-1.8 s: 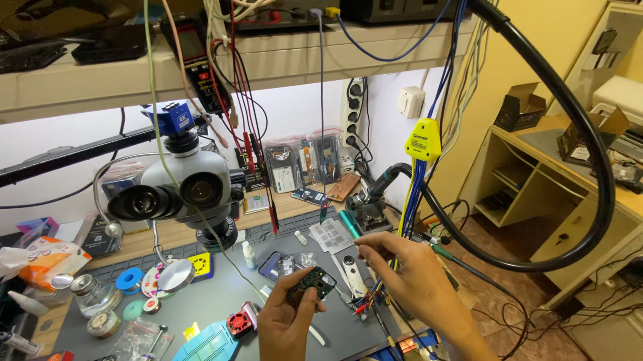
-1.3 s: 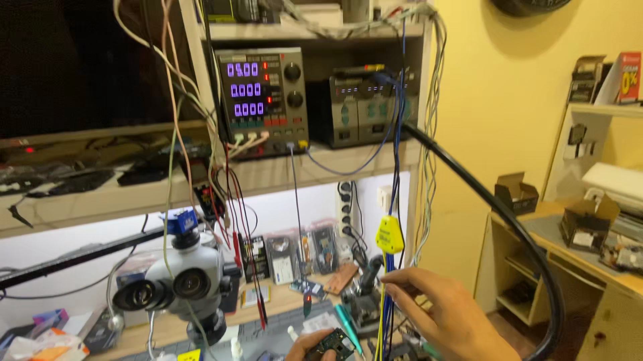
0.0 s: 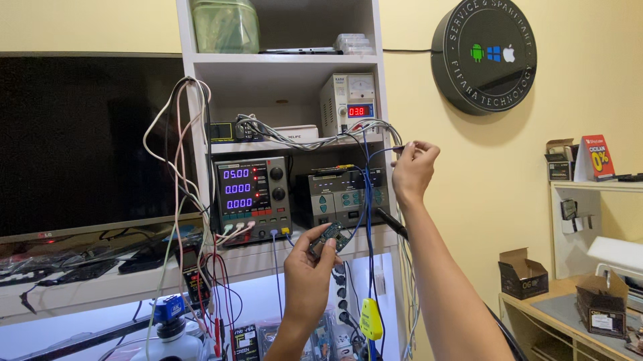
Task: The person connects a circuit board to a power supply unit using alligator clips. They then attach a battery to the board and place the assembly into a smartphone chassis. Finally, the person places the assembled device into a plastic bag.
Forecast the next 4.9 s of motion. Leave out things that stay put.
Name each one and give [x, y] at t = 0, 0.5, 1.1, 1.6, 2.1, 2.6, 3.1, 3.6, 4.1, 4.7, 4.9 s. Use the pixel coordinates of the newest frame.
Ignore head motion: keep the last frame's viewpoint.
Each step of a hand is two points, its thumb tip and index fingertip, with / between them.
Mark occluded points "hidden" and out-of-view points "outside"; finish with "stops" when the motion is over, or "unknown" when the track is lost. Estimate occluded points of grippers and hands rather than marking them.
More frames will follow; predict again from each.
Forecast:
small green circuit board: [329, 241] [329, 242] [326, 248] [326, 253] [324, 256] [329, 196] [345, 170] [339, 172] [334, 192] outside outside
blue and yellow power cable harness with yellow hub and clips: [372, 321] [372, 322] [376, 324] [379, 323] [378, 323] [375, 318] [373, 314] [373, 318] [376, 321] outside outside
left hand: [331, 242]/[329, 225] [331, 243]/[330, 227] [327, 251]/[327, 237] [327, 257]/[328, 243] [325, 260]/[325, 245] [333, 200]/[332, 186] [346, 171]/[346, 159] [340, 175]/[338, 164] [336, 192]/[335, 182] outside outside
right hand: [414, 143]/[415, 147] [378, 138]/[377, 136] [375, 126]/[374, 123] [376, 122]/[375, 121] [375, 121]/[376, 120] [374, 125]/[374, 123] [371, 124]/[372, 121] [368, 121]/[377, 121] [370, 127]/[376, 129] [365, 345]/[371, 333] outside

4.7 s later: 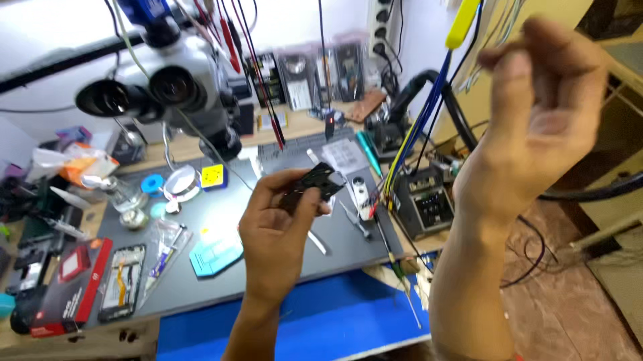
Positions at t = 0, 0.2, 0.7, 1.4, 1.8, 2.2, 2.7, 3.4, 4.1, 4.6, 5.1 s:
small green circuit board: [315, 187] [289, 230] [288, 225] [287, 226] [299, 225] [293, 228] [299, 227] [290, 224] [301, 217] [306, 211] [309, 209]
blue and yellow power cable harness with yellow hub and clips: [442, 78] [442, 78] [442, 78] [442, 78] [366, 121] [329, 124] [336, 124] [279, 118] [282, 118] [294, 108] [292, 105]
left hand: [315, 194]/[307, 173] [285, 238]/[281, 225] [281, 235]/[281, 219] [279, 234]/[282, 221] [289, 235]/[293, 219] [286, 238]/[288, 222] [294, 240]/[295, 223] [284, 237]/[285, 219] [298, 226]/[297, 211] [298, 225]/[300, 205] [302, 228]/[303, 204]
right hand: [514, 54]/[538, 30] [405, 193]/[404, 184] [377, 229]/[374, 223] [362, 224]/[363, 217] [366, 207]/[367, 200] [352, 236]/[350, 228] [358, 204]/[347, 196] [324, 214]/[319, 213] [325, 216]/[320, 210] [330, 220]/[332, 221] [330, 216]/[324, 209]

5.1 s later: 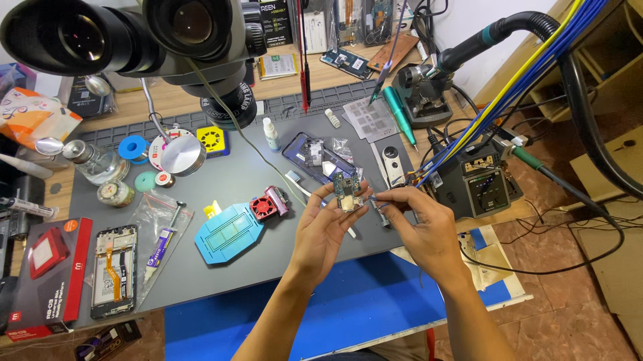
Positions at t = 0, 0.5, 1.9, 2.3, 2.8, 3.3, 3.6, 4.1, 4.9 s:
small green circuit board: [348, 191] [344, 188] [344, 192] [346, 192] [340, 199] [336, 187] [344, 189] [351, 173] [378, 158]
blue and yellow power cable harness with yellow hub and clips: [510, 88] [519, 84] [520, 83] [520, 83] [521, 83] [531, 79] [535, 78] [543, 73] [542, 68]
left hand: [341, 215]/[340, 184] [339, 204]/[335, 186] [344, 205]/[337, 193] [348, 205]/[339, 191] [372, 201]/[354, 190] [368, 185]/[348, 183] [378, 189]/[354, 183] [341, 164]/[339, 161] [364, 172]/[359, 168]
right hand: [382, 204]/[375, 196] [386, 200]/[380, 194] [389, 198]/[394, 180] [387, 199]/[393, 178] [383, 202]/[393, 182] [394, 212]/[384, 195] [386, 191]/[383, 185] [388, 199]/[387, 189] [388, 185]/[392, 176]

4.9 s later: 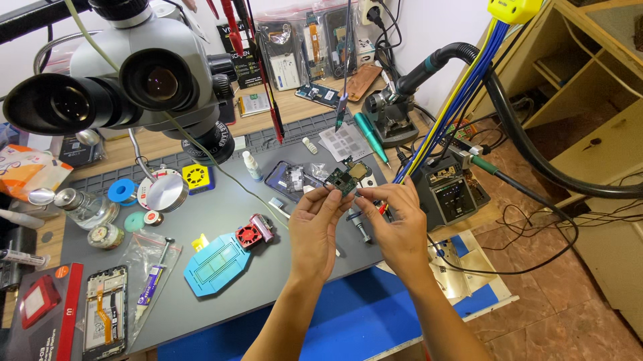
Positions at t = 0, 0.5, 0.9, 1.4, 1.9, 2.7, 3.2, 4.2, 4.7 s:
small green circuit board: [348, 176] [346, 173] [353, 176] [355, 179] [358, 180] [367, 188] [361, 192] [329, 191] [335, 196]
left hand: [335, 191]/[332, 187] [334, 188]/[334, 185] [339, 192]/[336, 188] [344, 196]/[342, 191] [345, 197]/[344, 193] [351, 203]/[350, 200] [348, 206]/[340, 190] [318, 198]/[324, 173] [316, 199]/[329, 179]

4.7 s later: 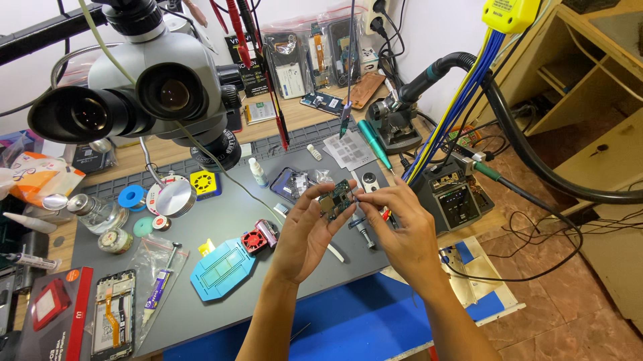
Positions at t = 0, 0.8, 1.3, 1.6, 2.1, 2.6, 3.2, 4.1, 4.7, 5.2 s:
small green circuit board: [337, 200] [344, 210] [349, 209] [345, 208] [342, 208] [359, 220] [360, 226] [367, 229] [366, 232] [372, 230]
blue and yellow power cable harness with yellow hub and clips: [468, 88] [466, 88] [467, 87] [465, 87] [466, 89] [465, 92] [464, 92] [448, 110] stops
left hand: [319, 202]/[331, 183] [334, 218]/[342, 185] [348, 223]/[347, 185] [349, 223]/[348, 185] [339, 224]/[332, 182] [362, 242]/[343, 191] [363, 251]/[347, 197] [328, 231]/[331, 229] [376, 248]/[362, 216] [354, 217]/[388, 228]
right hand: [361, 204]/[356, 194] [358, 201]/[353, 191] [358, 202]/[352, 193] [358, 201]/[349, 194] [375, 205]/[376, 202] [372, 217]/[369, 218] [370, 214]/[374, 211] [375, 222]/[377, 207] [372, 225]/[379, 209] [422, 219]/[413, 217]

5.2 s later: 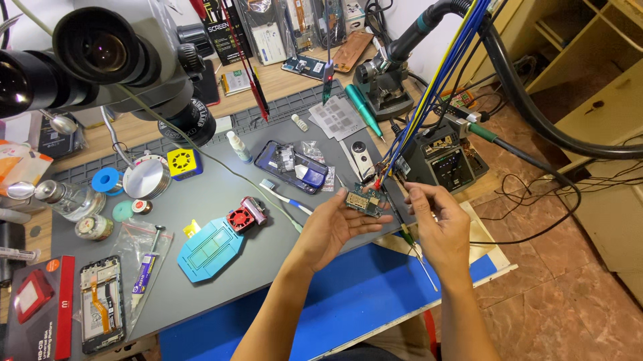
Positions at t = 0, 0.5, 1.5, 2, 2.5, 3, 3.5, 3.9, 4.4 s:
small green circuit board: [364, 201] [357, 198] [352, 194] [351, 192] [365, 201] stops
blue and yellow power cable harness with yellow hub and clips: [445, 68] [443, 71] [443, 69] [444, 69] [446, 68] [448, 68] [447, 71] [445, 73] [416, 83]
left hand: [344, 188]/[380, 198] [333, 188]/[371, 187] [329, 188]/[368, 183] [326, 186]/[366, 181] [379, 220]/[349, 172] [358, 215]/[341, 177] [336, 210]/[335, 187] [335, 207]/[335, 197] [335, 207]/[333, 188]
right hand: [415, 187]/[406, 185] [414, 190]/[407, 186] [405, 194]/[399, 190] [401, 196]/[395, 192] [389, 205]/[381, 197] [386, 205]/[383, 195] [385, 205]/[382, 196] [387, 202]/[384, 194] [389, 194]/[382, 188]

